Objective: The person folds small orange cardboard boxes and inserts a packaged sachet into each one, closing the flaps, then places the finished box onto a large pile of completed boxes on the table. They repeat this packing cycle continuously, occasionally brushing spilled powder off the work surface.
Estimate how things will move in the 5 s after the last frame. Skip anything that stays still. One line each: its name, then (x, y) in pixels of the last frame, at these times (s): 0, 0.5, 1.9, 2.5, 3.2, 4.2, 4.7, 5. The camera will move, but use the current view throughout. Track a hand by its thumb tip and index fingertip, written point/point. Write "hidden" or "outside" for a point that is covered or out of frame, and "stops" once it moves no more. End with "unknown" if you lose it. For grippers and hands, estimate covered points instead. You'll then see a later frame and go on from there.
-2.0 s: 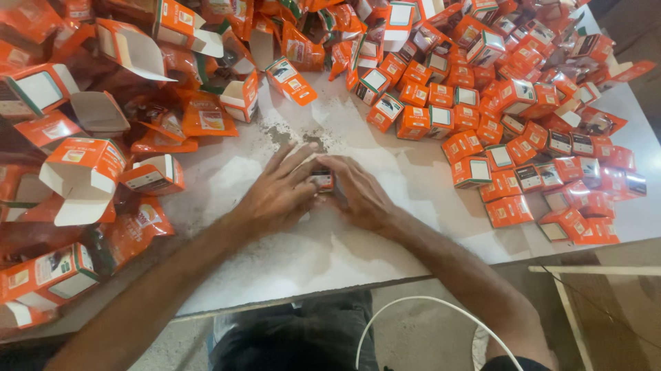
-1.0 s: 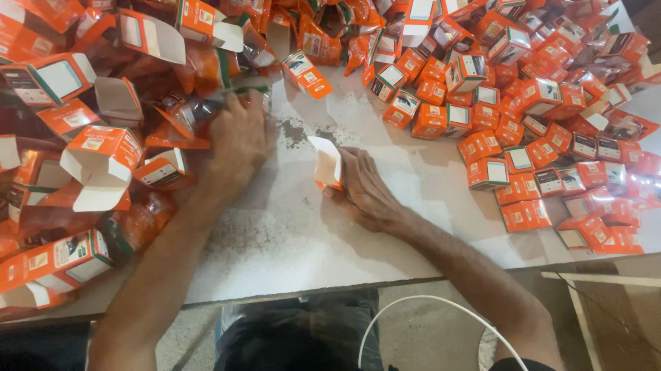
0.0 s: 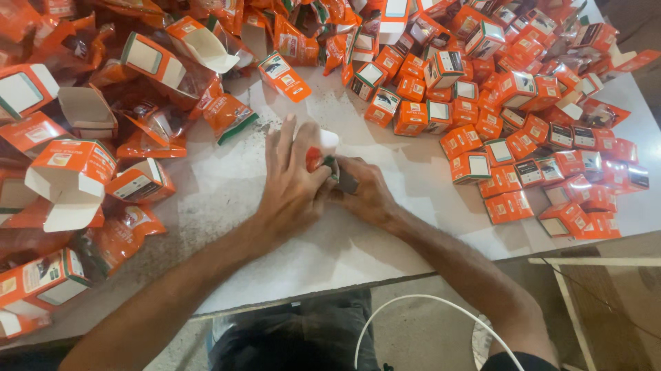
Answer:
small orange cardboard box: (328, 163) (304, 169) (317, 180) hidden hidden hidden hidden hidden
small orange cardboard box: (284, 77) (284, 77) (284, 77) (310, 86) (312, 169) (308, 171) (287, 172) (279, 172)
orange plastic sachet: (319, 163) (304, 168) hidden hidden hidden hidden hidden hidden
orange plastic sachet: (227, 114) (227, 114) (227, 114) (227, 114) (260, 141) (304, 169) (289, 173) hidden
left hand: (330, 184)/(327, 171) (301, 170)/(302, 156) (312, 199)/(310, 184) (310, 100)/(317, 84) (247, 154)/(263, 136) (298, 166)/(300, 154) (289, 164)/(287, 148) (278, 183)/(277, 161)
right hand: (323, 194)/(324, 156) (307, 196)/(315, 156) (312, 196)/(333, 162) (346, 162)/(386, 111) (315, 192)/(321, 154) (305, 195)/(305, 165) (287, 199)/(291, 162) (285, 198)/(288, 163)

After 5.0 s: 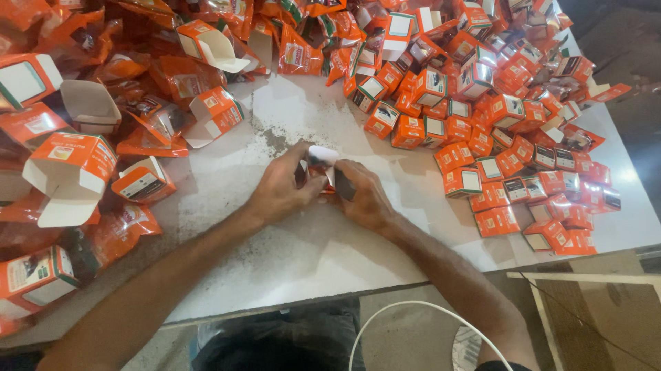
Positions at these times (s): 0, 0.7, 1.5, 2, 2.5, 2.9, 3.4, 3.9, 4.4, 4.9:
small orange cardboard box: (322, 171) (321, 179) (341, 188) (404, 129) hidden hidden hidden hidden hidden hidden
small orange cardboard box: (398, 34) (398, 34) (398, 34) (398, 34) (388, 31) (354, 178) (335, 159) (312, 177) (323, 172) (318, 165)
orange plastic sachet: hidden hidden hidden hidden hidden hidden hidden (239, 135) (322, 168) (319, 164)
left hand: (320, 183)/(318, 160) (314, 170)/(321, 168) (328, 201)/(330, 189) (319, 185)/(321, 162) (406, 44)/outside (361, 170)/(377, 142) (244, 121)/(234, 90) (240, 134)/(233, 106) (314, 186)/(323, 158) (318, 167)/(314, 155)
right hand: (322, 199)/(329, 163) (326, 204)/(325, 177) (329, 203)/(350, 176) (387, 145)/(401, 108) (379, 134)/(395, 102) (366, 171)/(362, 141) (337, 178)/(334, 153) (314, 200)/(318, 168) (317, 193)/(319, 166) (311, 189)/(312, 153)

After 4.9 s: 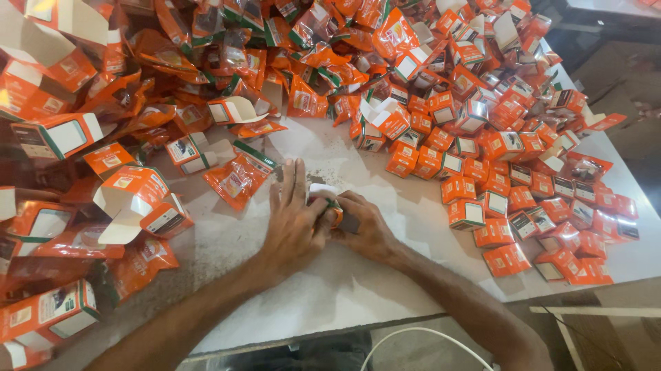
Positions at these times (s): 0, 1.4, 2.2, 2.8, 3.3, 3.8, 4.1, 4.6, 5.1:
small orange cardboard box: (329, 209) (326, 221) (320, 222) hidden hidden hidden hidden hidden hidden
small orange cardboard box: (192, 153) (192, 153) (192, 153) (319, 187) (333, 209) (334, 213) (336, 216) (326, 215) (325, 218)
orange plastic sachet: (239, 176) (239, 176) (239, 176) (239, 176) (274, 183) (338, 222) (338, 221) hidden hidden
left hand: (331, 215)/(326, 202) (317, 210)/(326, 200) (310, 252)/(323, 226) (309, 205)/(313, 183) (276, 191)/(276, 174) (330, 236)/(337, 215) (336, 217)/(334, 211) (323, 216)/(322, 207) (322, 210)/(327, 203)
right hand: (325, 237)/(324, 201) (331, 238)/(328, 211) (331, 235)/(325, 217) (332, 240)/(334, 193) (331, 234)/(337, 201) (333, 240)/(339, 211) (333, 241)/(335, 205) (329, 240)/(333, 211) (327, 239)/(332, 214)

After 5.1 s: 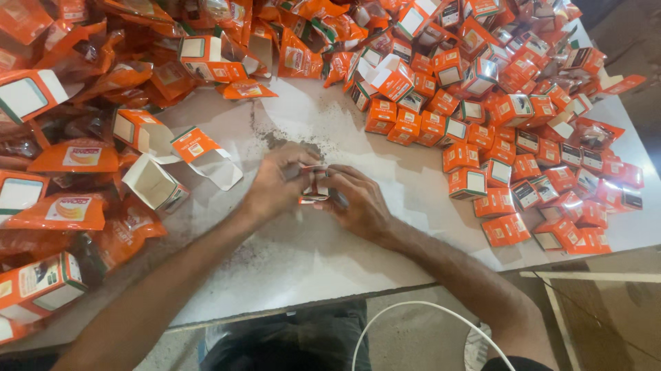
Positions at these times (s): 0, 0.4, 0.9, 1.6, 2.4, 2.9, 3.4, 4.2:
small orange cardboard box: (314, 184) (324, 187) (338, 168) (379, 138) stops
small orange cardboard box: (205, 155) (205, 155) (205, 155) (350, 158) (329, 188) (334, 197) (323, 186) (312, 184)
orange plastic sachet: (248, 90) (248, 90) (248, 90) (242, 112) (235, 140) (326, 195) (322, 184) hidden
left hand: (311, 175)/(317, 168) (315, 200)/(316, 190) (263, 198)/(289, 166) (279, 134)/(278, 89) (245, 149)/(235, 135) (318, 211)/(322, 192) (307, 185)/(309, 177) (295, 173)/(314, 174)
right hand: (317, 207)/(323, 180) (321, 208)/(342, 179) (336, 187)/(340, 155) (332, 180)/(348, 143) (325, 207)/(328, 172) (321, 213)/(323, 178) (315, 211)/(319, 176) (318, 208)/(313, 180)

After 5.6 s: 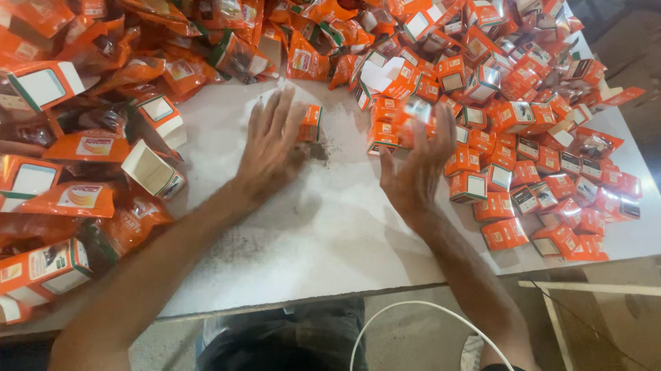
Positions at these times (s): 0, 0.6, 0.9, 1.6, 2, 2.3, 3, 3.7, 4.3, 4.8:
small orange cardboard box: (306, 124) (343, 154) (335, 166) (334, 171) (331, 175) (324, 168) (318, 172) (324, 183) (378, 132) hidden
small orange cardboard box: (393, 78) (393, 78) (393, 78) (393, 78) (393, 78) (393, 78) (393, 78) (393, 78) (393, 78) (414, 92)
orange plastic sachet: (239, 58) (247, 54) (287, 135) (331, 169) (331, 177) (325, 168) hidden hidden hidden hidden
left hand: (305, 157)/(303, 110) (255, 87)/(255, 45) (281, 147)/(275, 131) (331, 192)/(331, 174) (326, 183)/(327, 161) (320, 168)/(312, 160) (317, 166)/(312, 168) (315, 192)/(320, 178) (307, 189)/(316, 168) (391, 113)/(413, 92)
right hand: (375, 149)/(408, 123) (341, 172)/(348, 142) (334, 184)/(338, 152) (329, 196)/(332, 169) (324, 200)/(329, 172) (323, 195)/(337, 155) (322, 193)/(324, 167) (323, 200)/(337, 174) (367, 148)/(379, 126) (413, 124)/(458, 98)

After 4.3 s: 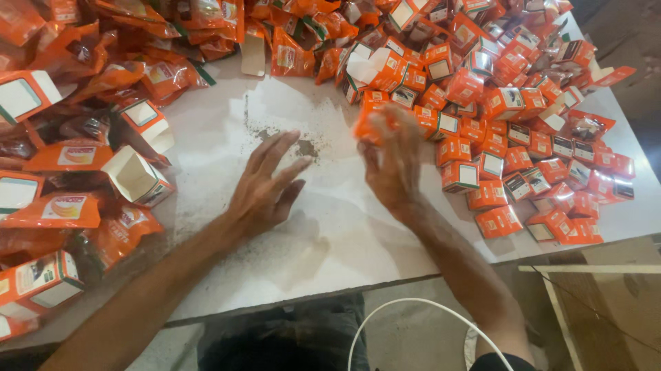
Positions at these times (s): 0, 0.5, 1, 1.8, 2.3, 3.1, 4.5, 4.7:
small orange cardboard box: (380, 69) (408, 76) (324, 152) (314, 158) (306, 162) (299, 166) hidden hidden
small orange cardboard box: (254, 49) (254, 49) (254, 49) (254, 49) (254, 49) (254, 49) (267, 50) (329, 134)
orange plastic sachet: (291, 57) (291, 57) (296, 54) (312, 160) (307, 168) hidden hidden hidden
left hand: (301, 183)/(309, 161) (385, 100)/(406, 77) (321, 94)/(321, 57) (313, 179)/(311, 155) (303, 163)/(290, 140) (298, 159)/(299, 152) (270, 72)/(270, 63) (302, 133)/(319, 122)
right hand: (362, 137)/(372, 113) (407, 110)/(453, 80) (327, 175)/(333, 135) (312, 186)/(311, 148) (308, 188)/(318, 148) (306, 186)/(309, 165) (346, 142)/(370, 105) (333, 155)/(350, 115)

